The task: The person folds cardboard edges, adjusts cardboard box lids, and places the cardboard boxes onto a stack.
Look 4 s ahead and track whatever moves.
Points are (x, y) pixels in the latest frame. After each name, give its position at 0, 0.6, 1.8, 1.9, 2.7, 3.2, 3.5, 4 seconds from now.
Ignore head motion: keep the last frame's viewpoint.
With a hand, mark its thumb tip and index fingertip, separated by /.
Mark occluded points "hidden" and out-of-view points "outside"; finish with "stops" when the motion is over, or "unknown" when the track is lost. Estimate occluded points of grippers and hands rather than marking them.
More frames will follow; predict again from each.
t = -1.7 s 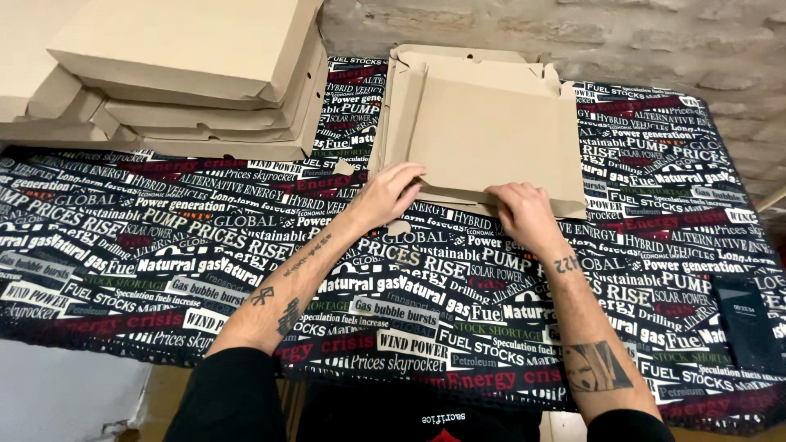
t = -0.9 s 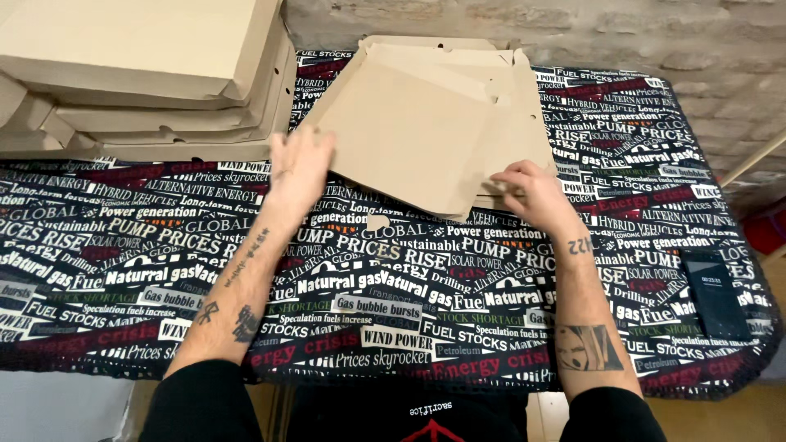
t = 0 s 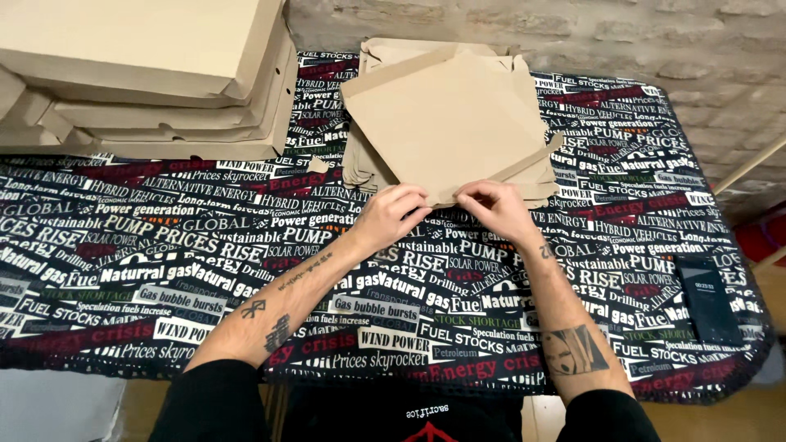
brown cardboard box lid: (445, 125) (455, 128) (414, 123) (426, 122) (480, 134) (481, 136) (479, 137) (473, 136)
left hand: (431, 208)/(425, 209) (431, 210)/(428, 201) (446, 228)/(447, 209) (442, 216)/(441, 210) (429, 209)/(421, 206) (428, 213)/(421, 210) (423, 208)/(421, 201) (424, 207)/(425, 201)
right hand: (458, 201)/(456, 199) (442, 207)/(438, 200) (468, 196)/(465, 194) (466, 194)/(463, 193) (453, 202)/(448, 197) (441, 204)/(441, 204) (443, 207)/(439, 199) (558, 153)/(566, 152)

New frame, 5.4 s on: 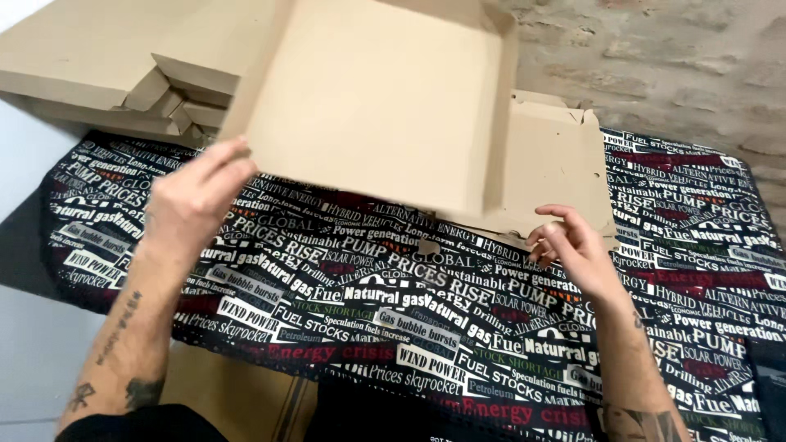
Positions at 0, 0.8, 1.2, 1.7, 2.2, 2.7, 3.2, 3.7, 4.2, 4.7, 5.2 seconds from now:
brown cardboard box lid: (378, 98) (269, 40) (274, 60) stops
brown cardboard box base with holes: (540, 166) (540, 166) (521, 159) (514, 173) (520, 178) (496, 187) (511, 182) (521, 179) (523, 180) (524, 185) (492, 173)
left hand: (248, 167)/(256, 167) (149, 36)/outside (458, 218)/(462, 197) (458, 238)/(462, 233) (441, 237)/(443, 235) (413, 205)/(423, 196) (446, 229)/(439, 225) (442, 231)/(440, 229) (443, 229)/(444, 229) (418, 209)/(442, 200) (416, 214)/(418, 209)
right hand: (548, 227)/(540, 209) (515, 241)/(515, 226) (525, 229)/(525, 224) (499, 240)/(500, 235) (500, 248)/(498, 241) (530, 257)/(522, 260) (502, 252)/(505, 231) (516, 247)/(508, 240) (517, 245)/(509, 240) (526, 254)/(513, 253) (574, 219)/(584, 196)

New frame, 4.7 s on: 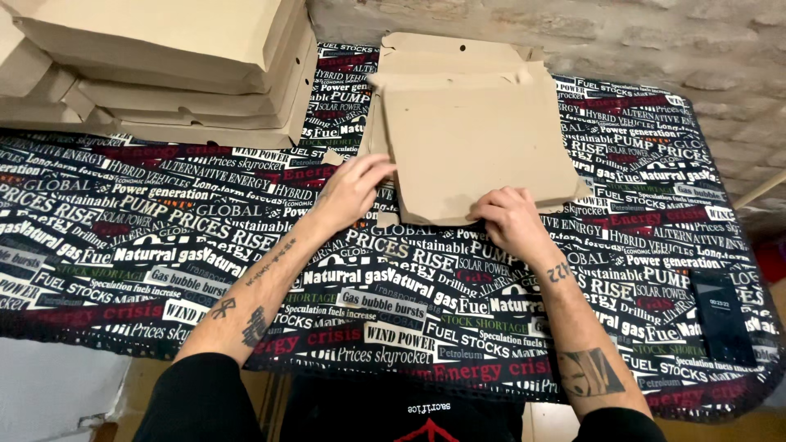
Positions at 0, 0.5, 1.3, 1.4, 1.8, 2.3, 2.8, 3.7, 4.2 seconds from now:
brown cardboard box base with holes: (476, 147) (442, 137) (472, 140) (472, 139) (476, 138) (456, 155) (455, 152) (464, 134) (464, 134)
left hand: (372, 182)/(397, 170) (372, 187)/(373, 181) (395, 201)/(393, 199) (399, 202)/(395, 199) (410, 211)/(421, 200) (377, 195)/(382, 161) (400, 211)/(387, 197) (401, 193)/(394, 189) (392, 177)/(390, 170)
right hand: (487, 216)/(474, 217) (531, 176)/(540, 151) (474, 210)/(473, 203) (474, 208)/(472, 204) (475, 214)/(456, 206) (530, 182)/(527, 194) (462, 230)/(457, 219) (490, 204)/(487, 199) (481, 212)/(477, 207)

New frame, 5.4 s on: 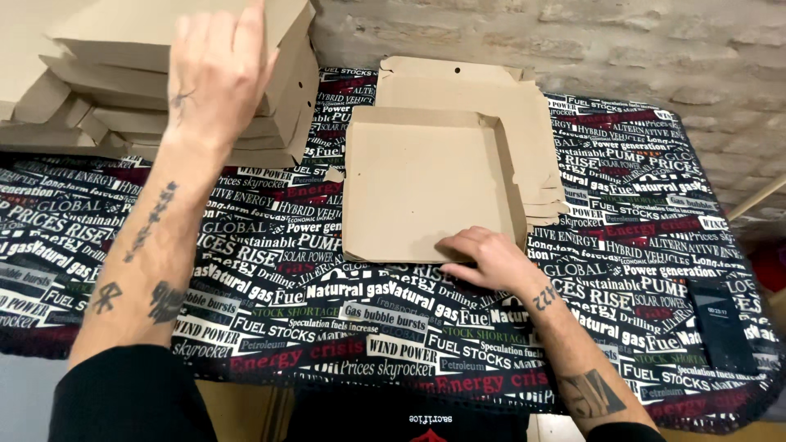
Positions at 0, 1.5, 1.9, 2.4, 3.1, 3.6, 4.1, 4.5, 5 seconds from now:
brown cardboard box lid: (172, 22) (475, 165) (441, 171) (421, 172) (406, 231) (414, 231) (409, 219) (424, 217) (424, 231)
brown cardboard box base with holes: (430, 184) (427, 193) (427, 193) (421, 215) (413, 245) (418, 246) (413, 237) (424, 237) (423, 243)
left hand: (273, 50)/(250, 4) (384, 242)/(360, 229) (364, 234)/(338, 230) (340, 214)/(330, 224) (334, 231)/(314, 226) (349, 166)/(347, 170) (321, 157)/(333, 158) (366, 149)/(362, 161) (358, 168)/(323, 169)
right hand: (440, 269)/(438, 248) (548, 237)/(552, 226) (504, 214)/(515, 217) (492, 210)/(504, 216) (493, 222)/(512, 219) (498, 193)/(507, 199) (495, 208)/(500, 196) (517, 202)/(523, 194) (498, 218)/(513, 209)

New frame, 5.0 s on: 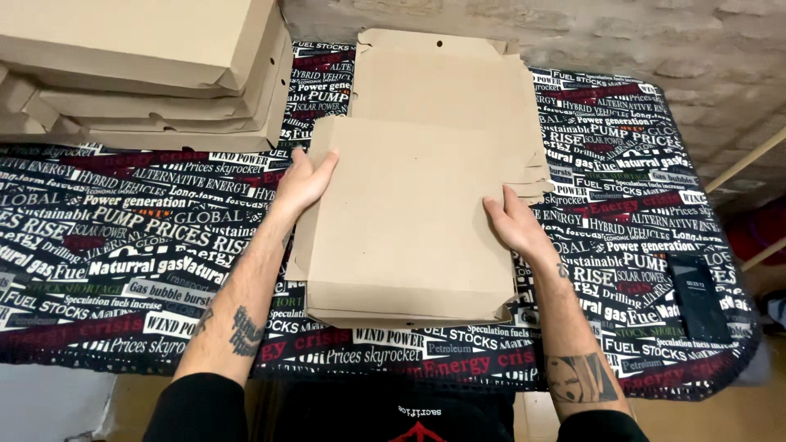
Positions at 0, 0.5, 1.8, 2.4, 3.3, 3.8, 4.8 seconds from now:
left hand: (338, 149)/(302, 150) (333, 152)/(332, 164) (313, 116)/(323, 129) (374, 284)/(394, 268) (357, 287)/(364, 268) (325, 297)/(326, 253) (325, 306)/(319, 255)
right hand: (484, 197)/(500, 187) (485, 199)/(498, 192) (490, 206)/(499, 187) (493, 206)/(502, 193) (526, 283)/(513, 263) (496, 297)/(499, 264) (500, 301)/(501, 273)

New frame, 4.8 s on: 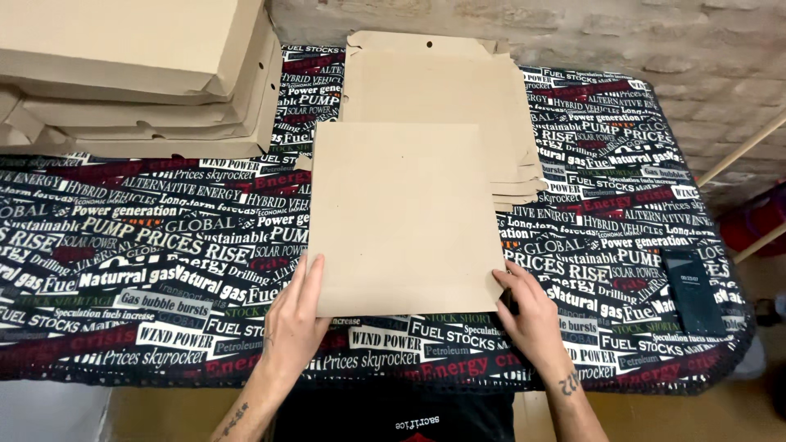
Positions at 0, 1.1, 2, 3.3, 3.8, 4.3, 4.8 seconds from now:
brown cardboard box lid: (403, 215) (402, 201) (407, 184) (438, 200) (407, 208) (389, 157) outside
brown cardboard box base with holes: hidden hidden hidden (434, 214) (407, 221) (214, 157) outside
left hand: (323, 311)/(315, 259) (309, 251)/(275, 211) (346, 339)/(276, 203) (191, 181)/(248, 151) (237, 251)/(241, 166) (261, 289)/(236, 206) outside
right hand: (499, 301)/(499, 273) (509, 250)/(518, 222) (509, 248)/(533, 196) (571, 190)/(579, 167) (533, 121)/(514, 114) (519, 50)/(480, 50) (507, 210)/(499, 190)

